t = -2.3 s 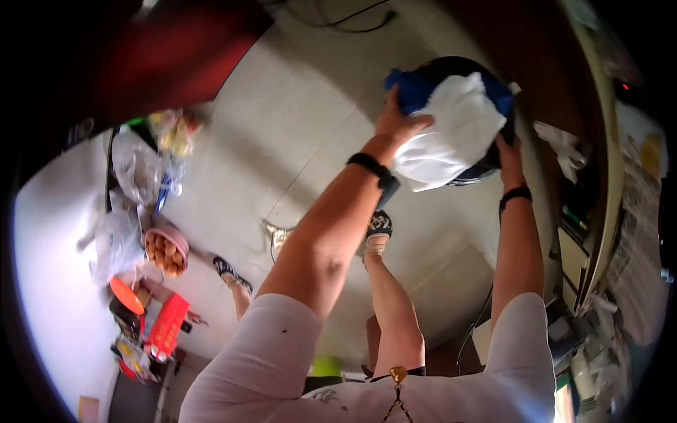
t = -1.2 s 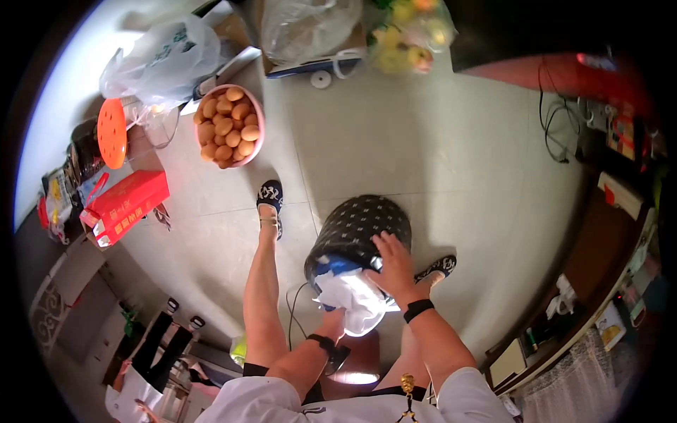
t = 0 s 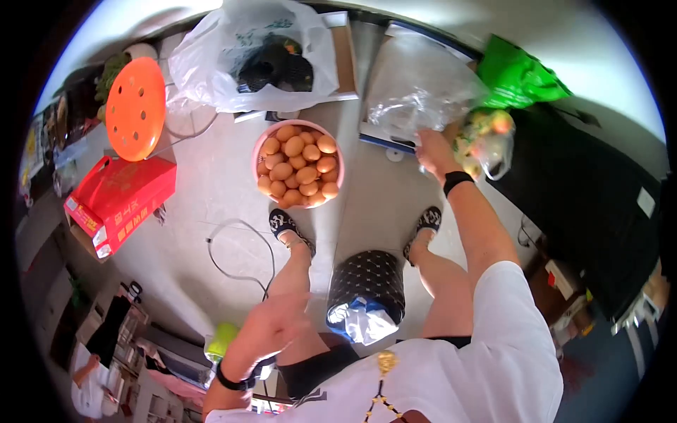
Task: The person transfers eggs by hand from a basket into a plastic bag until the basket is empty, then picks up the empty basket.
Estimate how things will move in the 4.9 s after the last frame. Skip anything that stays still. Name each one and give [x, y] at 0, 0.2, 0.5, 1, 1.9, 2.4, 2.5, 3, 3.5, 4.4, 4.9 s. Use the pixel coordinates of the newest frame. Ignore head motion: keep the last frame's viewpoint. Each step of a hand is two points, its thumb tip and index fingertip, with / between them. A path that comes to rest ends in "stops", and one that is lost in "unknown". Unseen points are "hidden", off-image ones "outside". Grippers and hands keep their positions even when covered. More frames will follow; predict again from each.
clear plastic bag: [420, 90] [422, 82] [415, 88] [424, 86] [418, 126] [393, 181] [392, 180] [393, 193] [392, 202] [393, 195] [391, 196]
shallow cardboard box: [413, 111] [413, 111] [413, 111] [413, 111] [412, 108] [391, 155] [390, 155] [394, 141] stops
left hand: [302, 324]/[302, 299] [317, 285]/[314, 260] [302, 261]/[302, 236] [296, 295]/[295, 271] [310, 310]/[305, 290] [307, 313]/[307, 297] [310, 320]/[311, 304] [318, 381]/[319, 370] outside [252, 348]/[245, 346] [327, 371]/[319, 364]
right hand: [420, 148]/[418, 137] [409, 117]/[415, 103] [389, 88]/[396, 71] [421, 120]/[415, 108] [395, 177]/[395, 164] [380, 227]/[377, 216] [384, 224]/[379, 215] [388, 226]/[385, 218] [369, 253]/[370, 229] [381, 238]/[380, 224] [382, 238]/[377, 223]

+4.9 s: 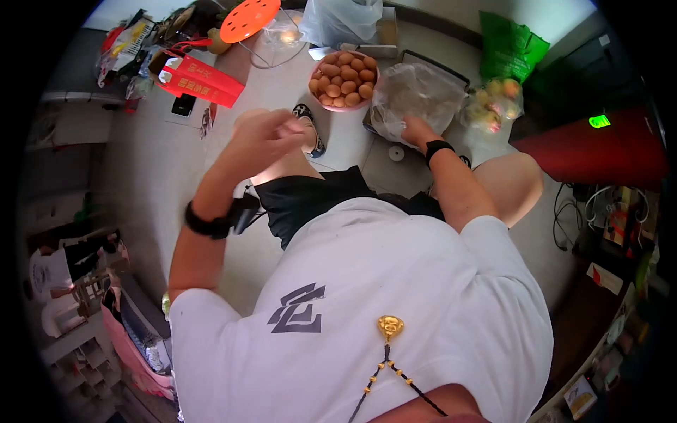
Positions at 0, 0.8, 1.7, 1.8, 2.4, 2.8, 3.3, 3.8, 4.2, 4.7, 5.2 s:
clear plastic bag: [416, 100] [409, 89] [407, 91] [405, 91] [418, 87] [419, 87] [418, 88] [407, 91] [406, 88] [414, 93] [416, 84]
handful of brown eggs: hidden hidden hidden hidden [327, 47] [328, 50] [332, 38] [415, 81] [414, 79] stops
left hand: [301, 137]/[297, 127] [394, 116]/[397, 125] [391, 119]/[387, 122] [391, 121]/[388, 124] [389, 125]/[383, 128] [387, 125]/[383, 130] [386, 123]/[383, 127] [384, 118]/[384, 118] [385, 109]/[384, 116] [386, 114]/[388, 115] [395, 119]/[403, 114]
right hand: [406, 130]/[402, 120] [389, 132]/[388, 125] [405, 67]/[410, 67] [391, 70]/[395, 70] [334, 71]/[328, 61] [330, 74]/[328, 63] [336, 60]/[337, 53] [413, 90]/[421, 97] [427, 99]/[434, 106] [404, 92]/[409, 99] [396, 112]/[401, 111]

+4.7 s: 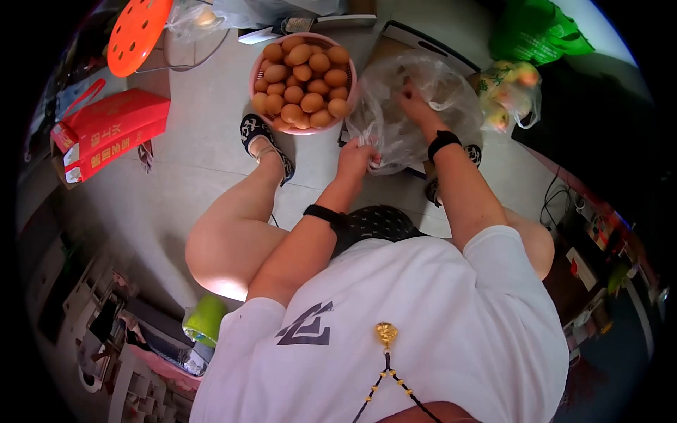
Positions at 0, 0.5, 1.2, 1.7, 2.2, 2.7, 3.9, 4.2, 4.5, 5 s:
clear plastic bag: [410, 111] [417, 109] [409, 114] [417, 103] [415, 100] [415, 102] [396, 102] [397, 103] [404, 110] [416, 100]
handful of brown eggs: hidden hidden hidden [289, 105] [293, 102] [293, 103] [407, 85] hidden hidden hidden
left hand: [373, 150]/[375, 147] [388, 169]/[398, 155] [373, 157]/[369, 154] [375, 157]/[370, 158] [367, 158]/[367, 157] [367, 159]/[367, 158] [374, 152]/[373, 153] [373, 153]/[372, 155] [369, 156]/[370, 156] [367, 159]/[365, 160]
right hand: [391, 92]/[396, 94] [389, 157]/[394, 144] [373, 119]/[380, 113] [291, 124]/[280, 114] [296, 119]/[281, 114] [295, 119]/[290, 112] [415, 94]/[403, 81] [395, 84]/[402, 77] [360, 99]/[366, 96] [318, 75]/[317, 52]

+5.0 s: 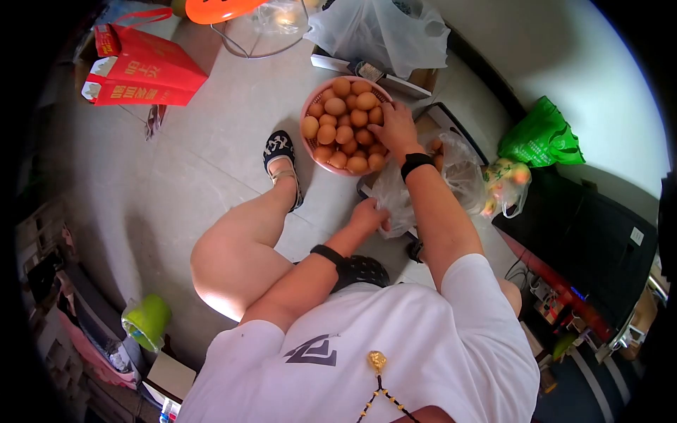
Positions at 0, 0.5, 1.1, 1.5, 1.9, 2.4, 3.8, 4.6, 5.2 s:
clear plastic bag: [442, 178] [426, 181] [429, 171] [427, 172] [436, 177] [440, 171] [428, 172] [438, 173] [438, 170]
handful of brown eggs: [383, 114] [397, 123] [404, 172] hidden hidden hidden hidden hidden hidden
handful of brown eggs: hidden hidden hidden hidden [335, 136] [333, 131] [415, 151] hidden hidden
left hand: [386, 214]/[382, 214] [388, 212]/[384, 214] [391, 203]/[388, 204] [391, 202]/[390, 203] [390, 207]/[386, 208] [384, 206]/[380, 207] [391, 199]/[388, 202] [388, 203]/[386, 204] [386, 202]/[381, 201]
right hand: [374, 127]/[382, 107] [389, 134]/[401, 118] [398, 172]/[405, 169] [402, 173]/[404, 166] [379, 160]/[376, 146] [331, 146]/[318, 134] [408, 155]/[415, 145] [378, 123]/[388, 111] [352, 106]/[367, 95]

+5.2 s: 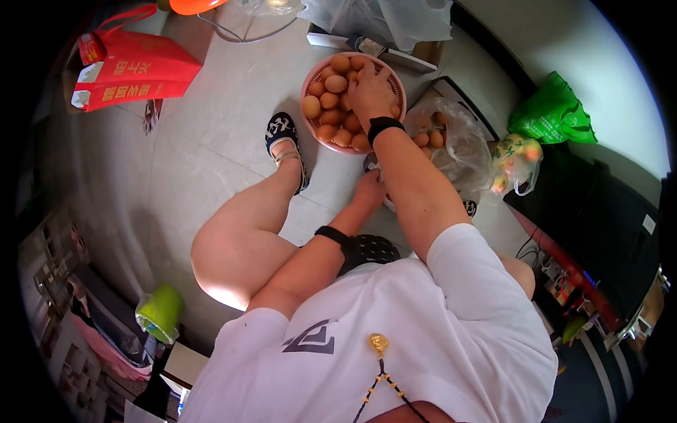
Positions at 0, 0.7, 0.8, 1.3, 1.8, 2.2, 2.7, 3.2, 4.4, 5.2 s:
clear plastic bag: [447, 146] [442, 150] [440, 153] [436, 152] [434, 151] [443, 155] [446, 154] [449, 156] [435, 156] [444, 153]
handful of brown eggs: [366, 78] [420, 156] [430, 159] [447, 152] hidden hidden hidden hidden hidden hidden
handful of brown eggs: hidden hidden hidden [373, 140] [373, 140] [368, 139] [368, 134] [387, 131] [449, 153] hidden
right hand: [354, 83]/[368, 71] [417, 147]/[409, 132] [428, 151]/[422, 142] [439, 149]/[446, 145] [427, 153]/[433, 147] [363, 152]/[367, 138] [360, 149]/[359, 138] [382, 140]/[391, 122] [441, 151]/[446, 148] [332, 139]/[315, 130]

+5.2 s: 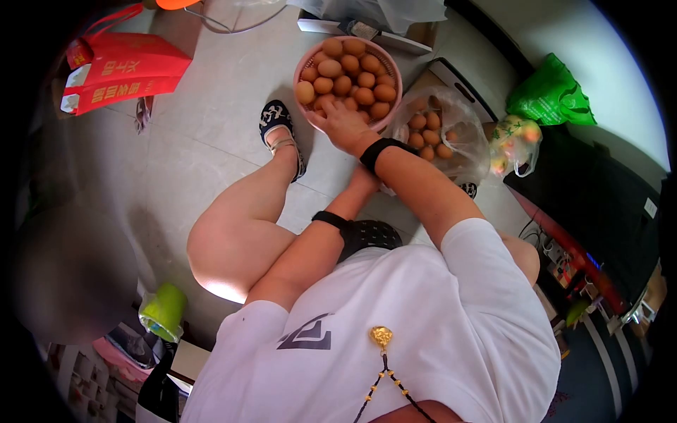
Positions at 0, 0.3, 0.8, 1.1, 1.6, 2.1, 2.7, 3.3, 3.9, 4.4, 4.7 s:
clear plastic bag: [442, 134] [444, 134] [441, 140] [435, 136] [436, 133] [452, 139] [460, 136] [462, 133] [448, 140] [446, 129] [442, 127]
handful of brown eggs: [330, 107] [330, 107] [422, 129] [409, 159] [406, 159] hidden hidden hidden hidden hidden hidden
handful of brown eggs: hidden hidden hidden hidden hidden [370, 93] [377, 86] [372, 87] [435, 133] [439, 112] hidden
left hand: [389, 165]/[385, 157] [386, 164]/[383, 160] [391, 162]/[389, 163] [391, 158]/[388, 163] [398, 161]/[393, 170] [418, 174]/[414, 174] [418, 176]/[419, 175] [409, 172]/[411, 172] [414, 166]/[414, 166] [420, 164]/[418, 165] [416, 160]/[414, 161]
right hand: [327, 124]/[310, 116] [327, 125]/[311, 117] [420, 140]/[423, 120] [408, 162]/[404, 150] [402, 161]/[400, 154] [419, 136]/[423, 132] [369, 103]/[366, 96] [366, 98]/[368, 95] [425, 131]/[428, 128] [437, 102]/[428, 109] [435, 110]/[428, 112]

